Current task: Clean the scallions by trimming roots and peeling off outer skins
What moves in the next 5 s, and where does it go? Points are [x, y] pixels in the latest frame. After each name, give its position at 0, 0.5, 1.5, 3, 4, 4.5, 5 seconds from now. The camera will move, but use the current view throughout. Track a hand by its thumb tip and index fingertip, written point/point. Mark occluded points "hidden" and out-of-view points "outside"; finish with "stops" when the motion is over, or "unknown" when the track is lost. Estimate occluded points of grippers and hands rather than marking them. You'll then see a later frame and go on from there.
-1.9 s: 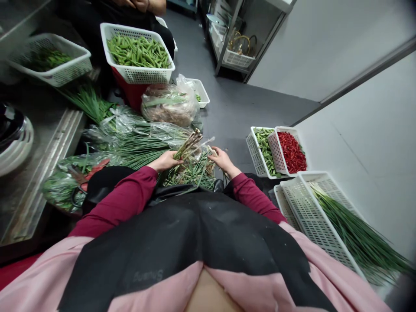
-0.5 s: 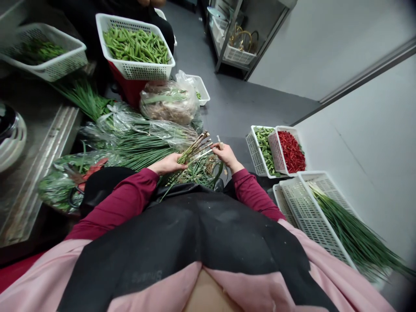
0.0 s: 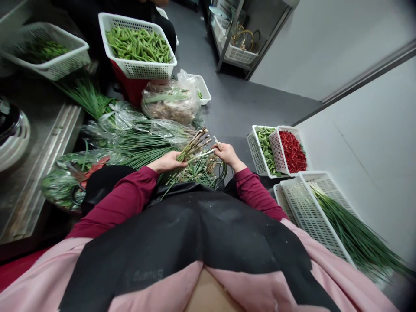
small bunch of peeled scallions: [222, 162] [223, 164] [214, 164] [211, 165] [211, 169] [226, 157] hidden
left hand: [189, 166]/[185, 164] [185, 167]/[182, 164] [191, 165]/[189, 163] [195, 156]/[197, 160] [195, 165]/[193, 164] [183, 166]/[179, 164] [185, 160]/[181, 159]
right hand: [216, 151]/[212, 151] [217, 156]/[212, 156] [208, 146]/[203, 152] [205, 152]/[203, 148] [203, 156]/[207, 156] [237, 135]/[241, 135] unknown

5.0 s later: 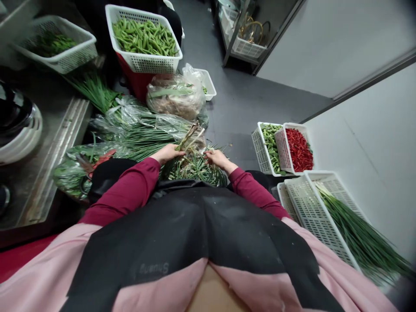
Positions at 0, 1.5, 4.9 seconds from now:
small bunch of unpeeled scallions: [184, 142] [192, 142] [193, 146]
left hand: [188, 154]/[184, 154] [198, 156]/[197, 156] [193, 159]/[189, 159]

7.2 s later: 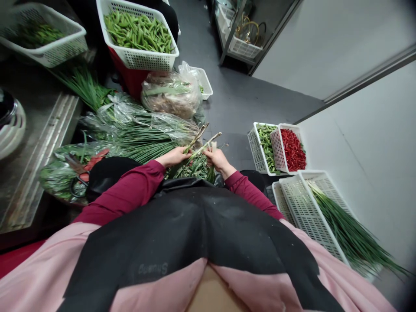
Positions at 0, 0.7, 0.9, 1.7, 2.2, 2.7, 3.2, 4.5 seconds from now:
small bunch of unpeeled scallions: [191, 144] [181, 140] [188, 144] [198, 146] [198, 146] [195, 145] [187, 151] [189, 142]
small bunch of peeled scallions: [211, 163] [214, 165] [213, 161] [209, 162] [207, 161] [223, 157] [232, 153] [227, 158]
left hand: [195, 156]/[191, 156] [187, 149]/[184, 148] [194, 155]/[190, 156] [195, 152]/[198, 155] [198, 155]/[196, 157] [194, 153]/[190, 157] [188, 154]/[185, 156] [189, 152]/[184, 156]
right hand: [203, 149]/[207, 153] [204, 156]/[209, 158] [206, 144]/[206, 146] [199, 151]/[199, 151] [196, 154]/[199, 155] [229, 137]/[233, 137] [249, 134]/[250, 137] [223, 139]/[223, 146]

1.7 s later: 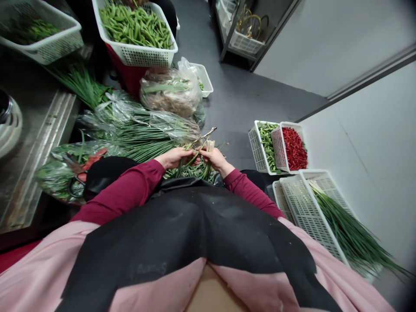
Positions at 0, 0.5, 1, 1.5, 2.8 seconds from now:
small bunch of unpeeled scallions: [197, 146] [197, 145] [194, 144] [186, 150] [188, 142]
small bunch of peeled scallions: [209, 162] [207, 161] [223, 157] [232, 153] [227, 158]
left hand: [195, 152]/[197, 155] [198, 155]/[195, 157] [193, 153]/[190, 157] [187, 153]/[184, 156] [188, 151]/[183, 155]
right hand: [198, 150]/[198, 150] [195, 154]/[198, 155] [230, 136]/[234, 137] [249, 134]/[250, 137] [223, 138]/[223, 145]

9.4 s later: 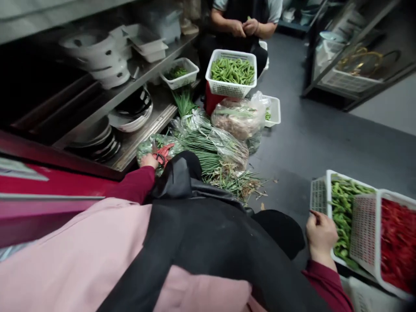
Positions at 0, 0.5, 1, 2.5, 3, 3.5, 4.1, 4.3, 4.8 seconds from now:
black-handled scissors: hidden hidden hidden hidden [248, 55] [213, 99] [192, 125] [185, 129] [163, 123]
clear plastic bag: [219, 141] [219, 141] [219, 141] hidden [232, 84] [208, 112] [198, 115] [196, 117] [193, 125]
large bundle of scallions: [207, 153] [207, 153] [207, 153] hidden [241, 103] [223, 124] [221, 122] stops
right hand: [311, 215]/[307, 210] [231, 185]/[230, 178] [221, 165]/[218, 157] unknown

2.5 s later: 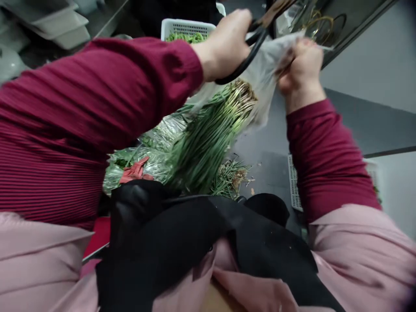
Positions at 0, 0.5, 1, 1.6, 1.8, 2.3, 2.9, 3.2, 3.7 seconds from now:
black-handled scissors: hidden [232, 18] [182, 94] [160, 132] [151, 142] [113, 142] [112, 127] [103, 127] [98, 125]
clear plastic bag: hidden [208, 71] [177, 110] [164, 116] [161, 118] [160, 130] [159, 123] [155, 124] [155, 121]
large bundle of scallions: hidden [239, 114] [207, 131] [203, 131] [203, 131] [203, 131] [195, 133] stops

